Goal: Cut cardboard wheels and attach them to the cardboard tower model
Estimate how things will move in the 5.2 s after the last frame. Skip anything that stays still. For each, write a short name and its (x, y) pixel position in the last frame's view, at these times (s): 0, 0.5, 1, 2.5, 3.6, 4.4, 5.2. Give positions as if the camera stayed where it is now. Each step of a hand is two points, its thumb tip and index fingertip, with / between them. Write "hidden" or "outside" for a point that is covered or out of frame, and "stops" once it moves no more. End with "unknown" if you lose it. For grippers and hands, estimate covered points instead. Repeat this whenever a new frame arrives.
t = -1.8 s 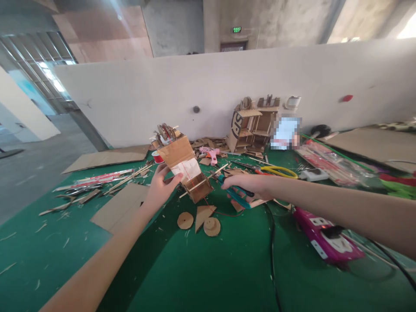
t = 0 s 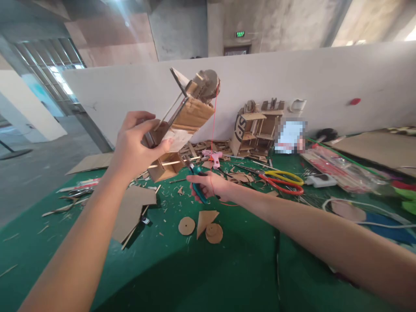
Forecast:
cardboard tower model with white patch: (180, 126) (179, 134) (168, 140) (189, 166) (192, 167) (194, 167) (195, 165)
teal-handled pliers: (195, 179) (199, 171) (206, 162) (242, 175) stops
left hand: (171, 141)/(166, 126) (168, 145)/(163, 130) (163, 144)/(165, 141) (183, 183)/(176, 172) (192, 196)/(181, 177) (185, 198)/(187, 199) (193, 206)/(190, 202)
right hand: (187, 177)/(192, 186) (188, 171)/(197, 180) (199, 171)/(202, 174) (215, 190)/(213, 192) (238, 188)/(240, 189) (217, 203)/(218, 183) (217, 229)/(212, 227)

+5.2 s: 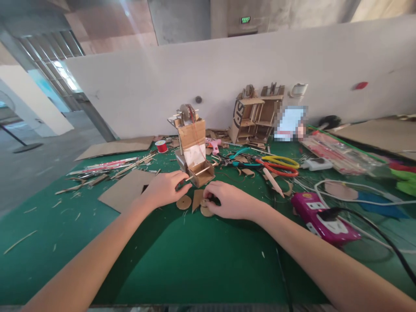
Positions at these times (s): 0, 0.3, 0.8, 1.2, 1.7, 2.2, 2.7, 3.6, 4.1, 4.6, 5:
pink hot glue gun: (214, 145) (214, 145) (214, 145) (214, 145) (214, 145) (214, 145) (214, 145) (214, 145) (214, 144) (218, 129) (224, 109)
small cardboard wheel: (205, 205) (206, 195) (205, 188) (199, 186) (202, 180) (203, 179) (201, 182) (204, 177) hidden hidden hidden
left hand: (189, 184)/(188, 181) (184, 184)/(177, 189) (184, 182)/(183, 176) (198, 193)/(197, 188) (205, 215)/(206, 193) (199, 208)/(201, 205) (198, 205)/(198, 197) (195, 182)/(200, 180) (197, 187)/(204, 184) (198, 191)/(207, 186) (196, 188)/(202, 190)
right hand: (211, 203)/(207, 201) (210, 195)/(206, 196) (207, 183)/(207, 191) (203, 184)/(202, 192) (210, 178)/(207, 183) (213, 181)/(205, 177) (208, 187)/(203, 187) (210, 183)/(209, 175) (213, 148)/(217, 149) (214, 141)/(217, 137) (220, 129)/(226, 122)

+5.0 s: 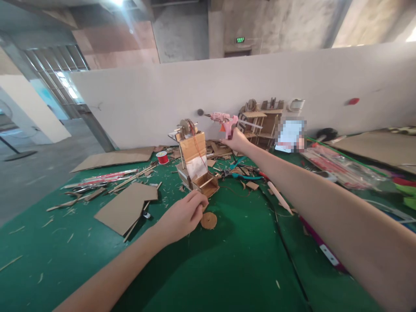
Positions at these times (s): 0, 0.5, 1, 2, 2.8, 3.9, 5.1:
pink hot glue gun: (226, 122) (251, 85) (256, 147) (244, 202) (236, 209) stops
left hand: (201, 206)/(207, 207) (209, 209)/(219, 207) (208, 202)/(208, 193) (197, 194)/(197, 196) (204, 198)/(201, 192) stops
right hand: (222, 142)/(228, 135) (252, 104)/(258, 97) (243, 157)/(250, 162) (235, 210)/(239, 222) (230, 216)/(233, 222) (229, 216)/(235, 224) (230, 217)/(236, 225)

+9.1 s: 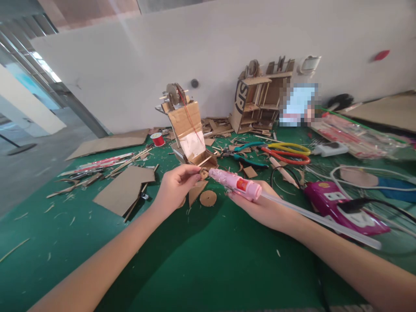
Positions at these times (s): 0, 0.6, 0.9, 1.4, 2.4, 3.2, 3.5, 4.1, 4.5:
right hand: (231, 193)/(243, 202) (230, 194)/(242, 202) (231, 194)/(242, 202) (230, 195)/(241, 203) (230, 196)/(242, 203) (230, 196)/(241, 204) (229, 196)/(238, 204) (229, 196)/(239, 205) (230, 196)/(235, 205)

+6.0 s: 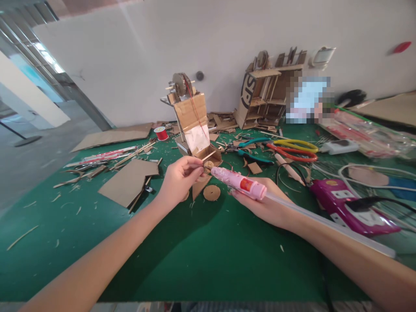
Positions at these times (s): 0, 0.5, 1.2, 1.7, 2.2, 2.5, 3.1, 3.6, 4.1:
right hand: (233, 191)/(246, 200) (233, 192)/(249, 202) (233, 191)/(245, 201) (236, 190)/(244, 199) (236, 189)/(244, 198) (236, 188)/(246, 197) (235, 189)/(232, 189) (234, 191)/(238, 197) (233, 191)/(236, 197)

